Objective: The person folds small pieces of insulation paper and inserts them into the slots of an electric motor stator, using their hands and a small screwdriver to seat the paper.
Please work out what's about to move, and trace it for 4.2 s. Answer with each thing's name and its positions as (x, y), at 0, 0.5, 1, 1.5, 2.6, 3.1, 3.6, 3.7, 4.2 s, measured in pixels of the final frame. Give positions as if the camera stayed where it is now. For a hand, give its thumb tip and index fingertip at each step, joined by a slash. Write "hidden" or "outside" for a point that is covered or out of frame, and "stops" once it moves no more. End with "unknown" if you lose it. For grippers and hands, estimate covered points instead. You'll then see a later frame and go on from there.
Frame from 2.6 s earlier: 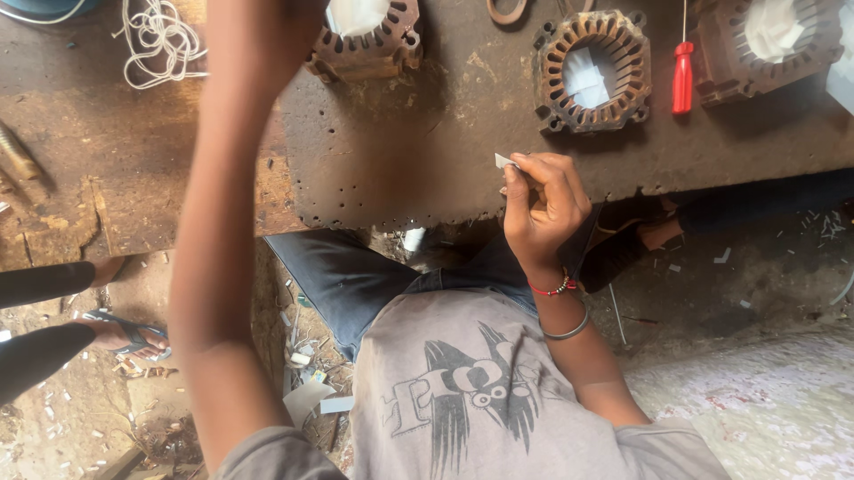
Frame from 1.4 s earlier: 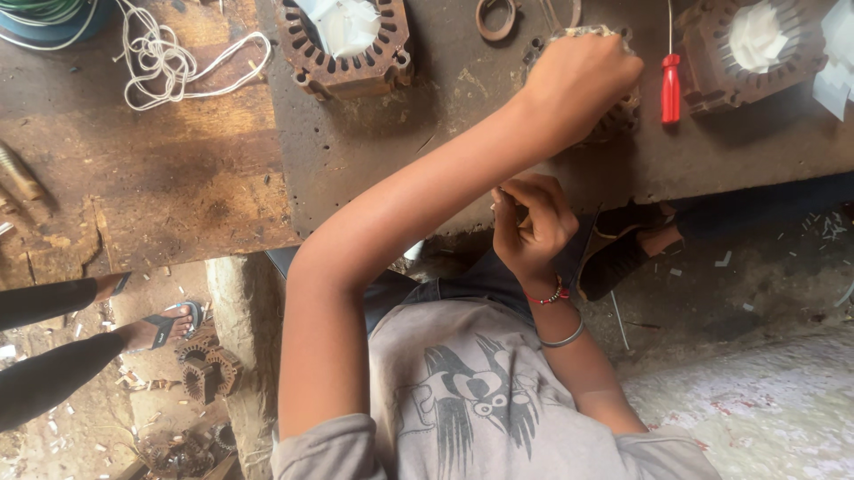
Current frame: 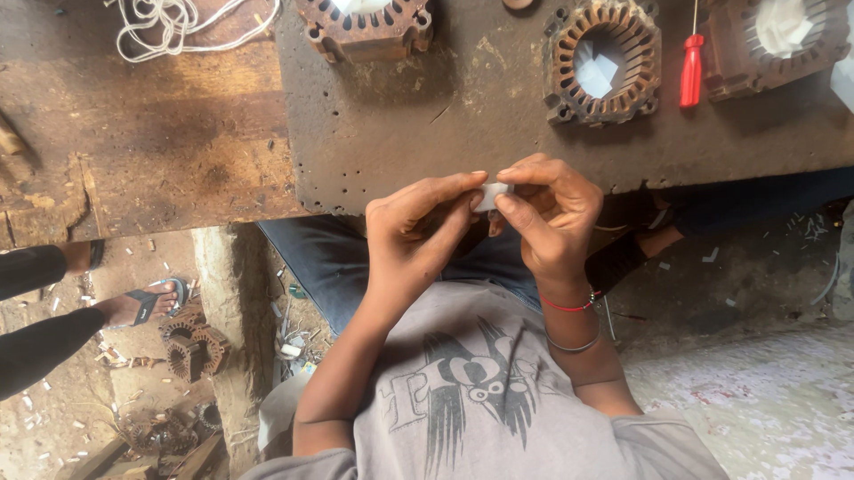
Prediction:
small folded white strip: hidden hidden hidden (503, 220) (525, 134) (506, 146) (519, 147) (526, 151) (522, 154)
white insulation paper piece: (491, 197) (489, 202) (492, 205) (487, 225) (445, 134) (371, 99) (293, 63) (276, 55) (276, 55)
left hand: (469, 201)/(477, 176) (465, 207)/(473, 188) (465, 216)/(471, 194) (470, 236)/(474, 214) (416, 147)/(417, 127) unknown
right hand: (502, 196)/(505, 179) (498, 196)/(499, 181) (500, 202)/(495, 191) (502, 214)/(505, 211) (530, 142)/(533, 135) (516, 149)/(521, 141) (527, 153)/(535, 144) (533, 156)/(544, 145) (530, 162)/(540, 152)

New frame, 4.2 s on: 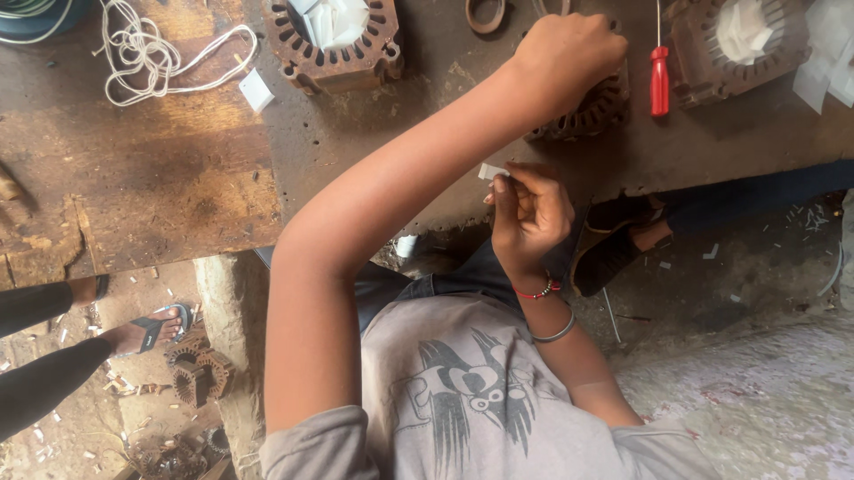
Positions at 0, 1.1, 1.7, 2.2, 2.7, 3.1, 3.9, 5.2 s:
small folded white strip: (492, 172) (497, 211) (493, 215) (488, 232) (480, 220) (473, 210) (488, 165) (496, 181)
white insulation paper piece: hidden (484, 217) (480, 225) (477, 238) (470, 235) (458, 215) hidden hidden
left hand: (571, 69)/(587, 65) (469, 225)/(475, 202) (459, 229)/(468, 208) (462, 251)/(466, 226) (447, 239)/(447, 223) (441, 220)/(438, 197) (286, 22)/(301, 24) (580, 73)/(578, 81)
right hand: (501, 179)/(510, 170) (497, 217)/(503, 200) (495, 222)/(498, 206) (488, 230)/(492, 228) (489, 234)/(474, 223) (474, 217)/(475, 201) (495, 169)/(497, 162) (502, 186)/(509, 178)

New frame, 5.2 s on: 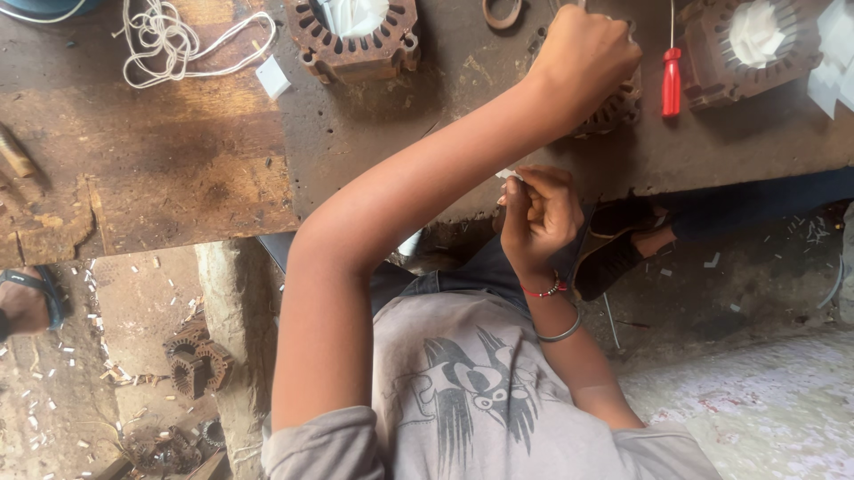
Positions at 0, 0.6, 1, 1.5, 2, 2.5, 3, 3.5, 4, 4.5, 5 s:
small folded white strip: (507, 175) (506, 176) (505, 176) (504, 177) (503, 177) (500, 178) (498, 179) (501, 187) (497, 215) hidden hidden
white insulation paper piece: hidden hidden hidden hidden hidden hidden (596, 77) (484, 197) (476, 221) stops
left hand: (594, 69)/(592, 77) (595, 81)/(593, 83) (590, 85)/(586, 91) (599, 68)/(596, 72) (592, 68)/(603, 66) (590, 72)/(599, 70) (599, 83)/(603, 64) (470, 190)/(475, 170) (473, 239)/(475, 209) (459, 228)/(464, 207) (460, 232)/(466, 208)
right hand: (514, 180)/(520, 173) (510, 177)/(517, 170) (512, 181)/(517, 176) (508, 180)/(514, 172) (508, 180)/(512, 172) (507, 180)/(511, 173) (509, 183)/(516, 178) (500, 192)/(511, 182) (494, 220)/(497, 201) (488, 224)/(489, 208) (494, 220)/(498, 211)

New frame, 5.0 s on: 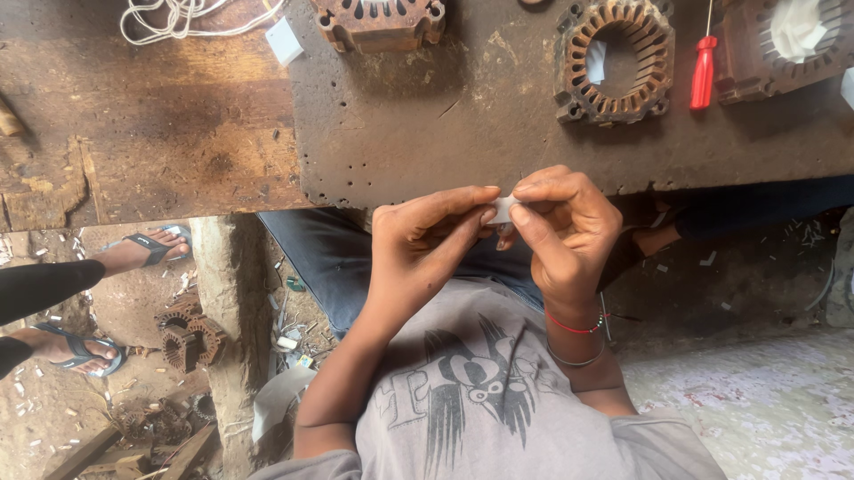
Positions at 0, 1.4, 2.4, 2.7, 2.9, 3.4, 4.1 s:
small folded white strip: hidden hidden (523, 135) (524, 136) (528, 144) (537, 157) (552, 178)
left hand: (483, 215)/(491, 191) (475, 218)/(477, 201) outside outside (560, 40)/(588, 33) (618, 69)/(620, 74) (539, 136)/(558, 114)
right hand: (519, 205)/(524, 195) (527, 213)/(505, 207) (528, 138)/(534, 130) (532, 140)/(538, 131) (538, 147)/(542, 144) (542, 153)/(542, 147) (556, 176)/(562, 176)

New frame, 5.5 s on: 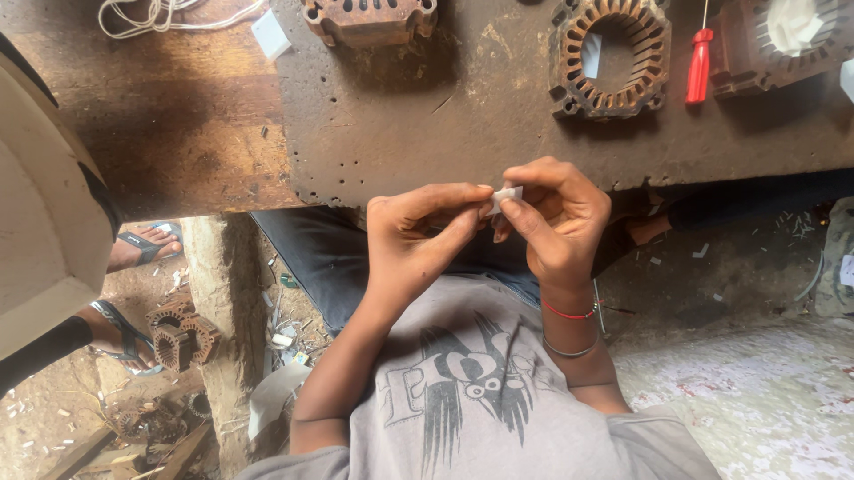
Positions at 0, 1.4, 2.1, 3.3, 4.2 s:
small folded white strip: (512, 192) hidden (499, 190) (520, 133) hidden
left hand: (474, 211)/(482, 190) (466, 216)/(470, 204) (468, 207)/(471, 189) unknown
right hand: (507, 199)/(513, 182) (506, 217)/(496, 204) (497, 196)/(494, 193) (528, 139)/(534, 132) (535, 156)/(539, 151)

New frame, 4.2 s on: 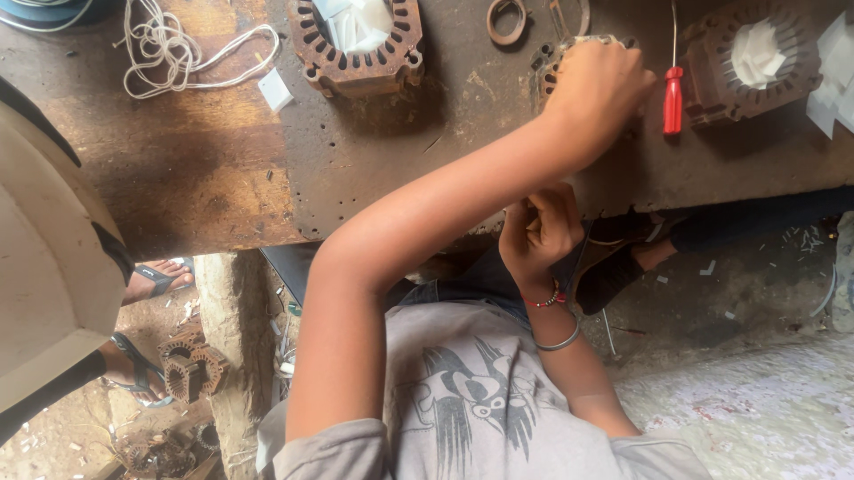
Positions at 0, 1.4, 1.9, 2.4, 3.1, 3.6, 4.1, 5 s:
small folded white strip: hidden hidden hidden (511, 240) (493, 235) (538, 151) (516, 152) (514, 156)
white insulation paper piece: (275, 91) (275, 91) (275, 91) (275, 91) (275, 91) (275, 91) (275, 81) (276, 67)
white insulation paper piece: hidden (494, 226) (493, 231) (489, 247) (481, 241) (427, 157) hidden hidden
left hand: (604, 98)/(606, 103) (477, 231)/(484, 211) (479, 237)/(485, 217) (475, 257)/(485, 232) (470, 249)/(470, 233) (404, 170)/(406, 153) (310, 23)/(320, 26) (262, 82)/(267, 56)
right hand: (522, 189)/(525, 184) (506, 223)/(509, 213) (510, 227)/(514, 213) (505, 239)/(508, 236) (497, 239)/(493, 234) (538, 157)/(541, 153) (523, 155)/(527, 148) (521, 160)/(524, 153)

